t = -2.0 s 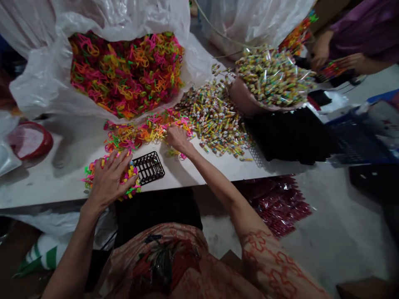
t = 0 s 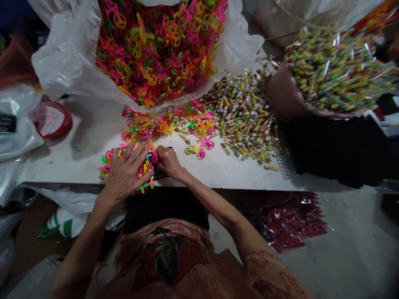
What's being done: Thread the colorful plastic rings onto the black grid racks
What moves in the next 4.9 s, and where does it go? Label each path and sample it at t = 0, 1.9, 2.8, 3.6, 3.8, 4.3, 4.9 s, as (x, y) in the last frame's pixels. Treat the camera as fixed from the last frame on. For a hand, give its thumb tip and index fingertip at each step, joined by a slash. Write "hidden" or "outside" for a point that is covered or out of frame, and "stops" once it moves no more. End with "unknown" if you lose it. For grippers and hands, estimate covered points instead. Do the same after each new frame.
right hand: (155, 157)/(152, 158) (161, 158)/(162, 151) (158, 159)/(166, 157) (153, 155)/(151, 155) (151, 157)/(148, 154) (151, 156)/(148, 153) (187, 133)/(183, 132)

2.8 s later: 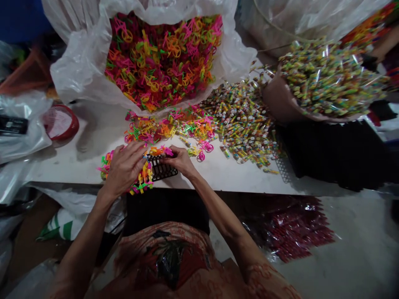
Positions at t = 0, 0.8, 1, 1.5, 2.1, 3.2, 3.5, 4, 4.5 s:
black grid rack with colorful toys: (139, 169) (136, 167) (136, 169) (139, 166) (141, 167) (139, 167) (141, 168) (137, 168) (128, 169)
yellow ring toy: hidden hidden hidden hidden hidden (181, 141) (182, 143) (180, 149) (184, 150)
left hand: (144, 157)/(148, 148) (147, 160)/(154, 146) (151, 161)/(157, 149) (148, 160)/(156, 153) (134, 153)/(142, 137) (149, 161)/(153, 147) (130, 157)/(135, 140) (129, 164)/(128, 155) (120, 165)/(119, 161)
right hand: (159, 160)/(167, 158) (154, 157)/(152, 157) (153, 159)/(149, 156) (152, 158)/(149, 155) (187, 136)/(183, 136) (187, 149)/(185, 146) (184, 150)/(183, 149) (180, 151)/(179, 147) (142, 156)/(138, 153)

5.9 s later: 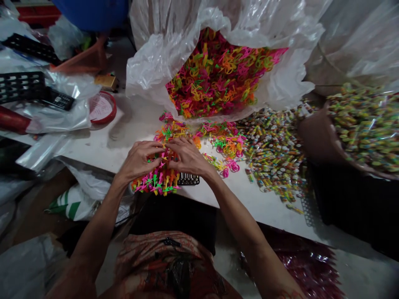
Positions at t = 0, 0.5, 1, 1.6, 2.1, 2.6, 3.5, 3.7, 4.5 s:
left hand: (161, 156)/(166, 152) (160, 156)/(165, 152) (161, 162)/(167, 153) (127, 146)/(139, 132) (135, 151)/(147, 144) (136, 163)/(147, 147) (158, 186)/(153, 168) (138, 189)/(146, 163) (139, 190)/(157, 163)
right hand: (166, 161)/(161, 148) (167, 163)/(161, 147) (168, 159)/(162, 159) (168, 160)/(164, 147) (187, 172)/(186, 159) (201, 174)/(199, 165) (164, 190)/(164, 171) (174, 193)/(177, 171) (176, 188)/(175, 174)

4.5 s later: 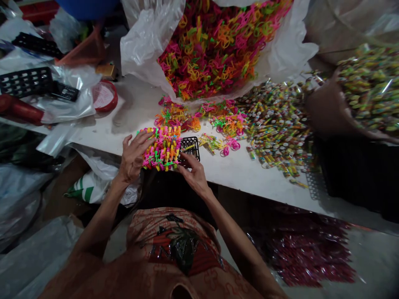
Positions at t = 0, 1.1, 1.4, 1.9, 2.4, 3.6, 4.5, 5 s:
yellow ring toy: (211, 143) (211, 143) (211, 143) (216, 144) (203, 142) (191, 145) (193, 144) (196, 146)
left hand: (142, 159)/(158, 139) (215, 165)/(233, 158) (212, 150)/(219, 146) (211, 137)/(215, 126) (179, 132)/(186, 124) (178, 138)/(183, 130) stops
right hand: (177, 165)/(176, 153) (185, 144)/(181, 140) (210, 148)/(208, 151) (225, 149)/(222, 146) (210, 151)/(207, 148) (195, 152)/(193, 150) (194, 155)/(196, 153) (195, 153)/(195, 152)

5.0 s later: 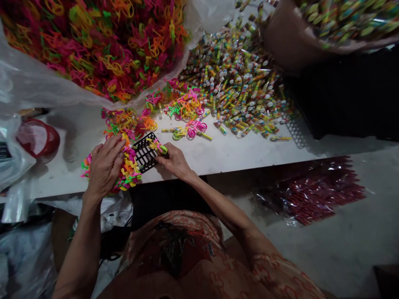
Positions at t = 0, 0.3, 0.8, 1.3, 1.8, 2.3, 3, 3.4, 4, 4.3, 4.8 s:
black grid rack with colorful toys: (122, 162) (123, 163) (122, 163) (122, 164) (120, 166) (115, 172) stops
yellow ring toy: (158, 147) (143, 157) (148, 158) (147, 160) hidden hidden hidden hidden hidden hidden hidden
pink and lime ring toy: (186, 132) (186, 132) (186, 132) (186, 132) (186, 132) (186, 132) (188, 139) (182, 144) (177, 149) (180, 152) (179, 157)
left hand: (122, 153)/(129, 140) (122, 153)/(128, 140) (123, 154)/(129, 141) (129, 157)/(133, 142) (136, 160)/(143, 154) (130, 168)/(138, 159) (184, 141)/(191, 128) (181, 144)/(183, 136) (177, 143)/(185, 139) (180, 149)/(177, 146) (180, 153)/(171, 150)
right hand: (157, 157)/(158, 156) (146, 162)/(144, 162) (149, 164)/(147, 163) (149, 165)/(147, 163) (144, 169)/(143, 167) (206, 136)/(202, 136) (205, 144)/(203, 145) (199, 154)/(196, 150) (193, 151)/(191, 148) (191, 154)/(189, 150) (186, 161)/(187, 157)

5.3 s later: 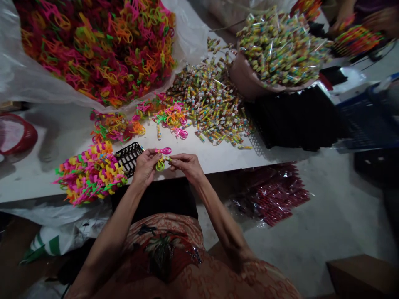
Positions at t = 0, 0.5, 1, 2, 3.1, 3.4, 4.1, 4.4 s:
pink and lime ring toy: (163, 158) (161, 156) (161, 155) (125, 152) hidden hidden hidden hidden
pink ring toy: (181, 133) (181, 133) (181, 133) (181, 133) (172, 139) (153, 148) (135, 151) (140, 151)
left hand: (164, 154)/(156, 151) (161, 153)/(153, 153) (160, 153)/(155, 145) (113, 154)/(119, 140) (110, 158)/(119, 146) stops
right hand: (169, 161)/(169, 157) (165, 161)/(166, 159) (161, 170)/(162, 164) (122, 152)/(121, 153) (183, 138)/(179, 132) (162, 154)/(159, 151) (135, 160)/(140, 159) (132, 161)/(141, 160)

